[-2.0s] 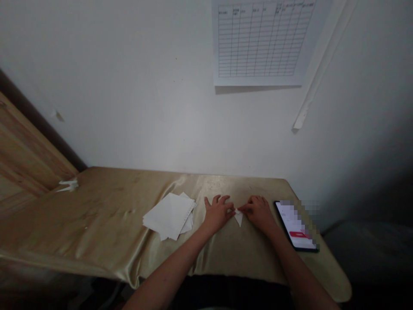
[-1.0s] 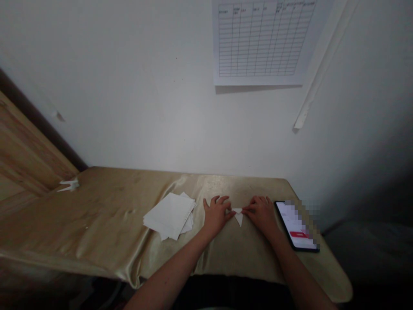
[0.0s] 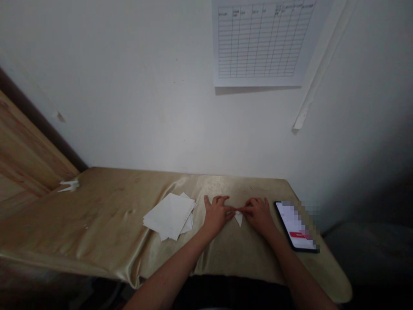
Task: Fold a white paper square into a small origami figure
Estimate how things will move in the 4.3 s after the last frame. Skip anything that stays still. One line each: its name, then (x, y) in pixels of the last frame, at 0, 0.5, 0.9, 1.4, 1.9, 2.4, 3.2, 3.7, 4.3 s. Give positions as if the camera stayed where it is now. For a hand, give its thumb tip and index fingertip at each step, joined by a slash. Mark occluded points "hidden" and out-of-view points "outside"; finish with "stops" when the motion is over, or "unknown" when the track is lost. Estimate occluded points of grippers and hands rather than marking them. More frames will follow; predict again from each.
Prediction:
left hand: (235, 214)/(237, 210) (233, 214)/(234, 211) (233, 214)/(231, 213) (234, 215)/(231, 212) (235, 216)/(232, 207) (234, 215)/(228, 209) (235, 216)/(235, 207) (235, 216)/(235, 207) (234, 212)/(231, 210)

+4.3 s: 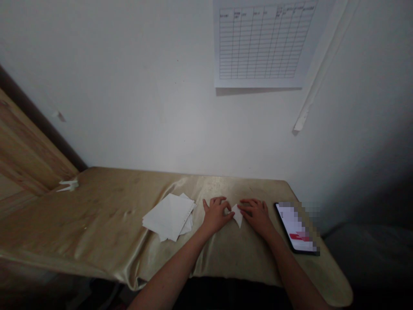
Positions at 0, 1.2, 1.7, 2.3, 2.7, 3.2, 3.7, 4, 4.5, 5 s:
left hand: (234, 214)/(231, 211) (233, 218)/(235, 208) (233, 217)/(240, 209) (235, 223)/(236, 217) (236, 220)/(235, 217) (235, 219)/(235, 218) (236, 223)/(234, 218) (237, 223)/(234, 218) (238, 222)/(238, 218) (239, 226)/(239, 223)
right hand: (242, 211)/(237, 207) (245, 211)/(243, 211) (248, 214)/(239, 211) (248, 216)/(239, 213) (247, 220)/(240, 215) (245, 218)/(243, 218) stops

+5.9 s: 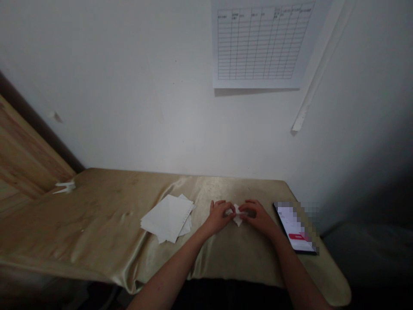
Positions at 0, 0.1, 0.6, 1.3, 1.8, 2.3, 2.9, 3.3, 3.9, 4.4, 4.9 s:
left hand: (235, 215)/(235, 212) (235, 215)/(235, 212) (233, 219)/(233, 205) (229, 209)/(232, 203) (232, 210)/(231, 205) (230, 211)/(232, 203) (233, 209)/(232, 203) (231, 210)/(232, 202) (231, 208)/(232, 202) (231, 205)/(233, 203) (228, 203)/(229, 202)
right hand: (243, 216)/(241, 211) (244, 214)/(241, 210) (244, 214)/(240, 207) (241, 208)/(238, 202) (239, 207)/(238, 200) (242, 209)/(238, 200) (239, 207)/(237, 201) (242, 209)/(238, 201) (245, 211)/(240, 204) (243, 209)/(241, 202) (240, 208)/(238, 201)

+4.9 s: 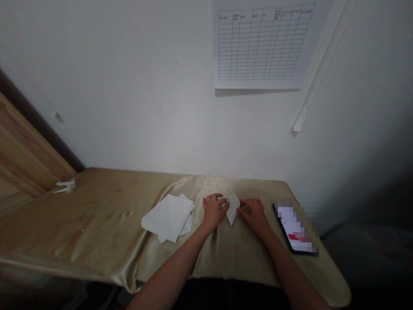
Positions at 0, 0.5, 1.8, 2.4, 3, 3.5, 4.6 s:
folded white origami paper: (232, 209) (232, 210) (231, 211) (232, 211) (231, 216) stops
left hand: (228, 203)/(229, 203) (233, 217)/(229, 204) (233, 230)/(230, 204) (234, 231)/(230, 207) (232, 210)/(230, 208) (233, 211)/(231, 208) (230, 202)/(230, 202)
right hand: (240, 209)/(238, 202) (237, 211)/(237, 207) (238, 209)/(239, 209) (239, 207)/(239, 208) (235, 212)/(236, 212) stops

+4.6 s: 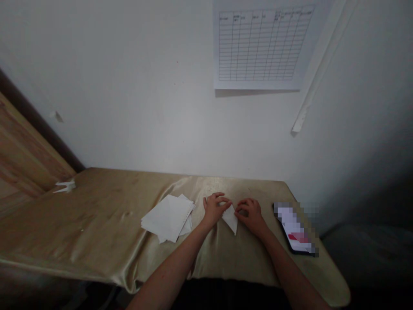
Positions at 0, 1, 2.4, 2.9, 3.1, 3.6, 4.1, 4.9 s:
left hand: (230, 202)/(229, 202) (230, 202)/(230, 200) (228, 210)/(230, 207) (229, 211)/(229, 209) (229, 211)/(229, 210) (230, 212)/(228, 211) stops

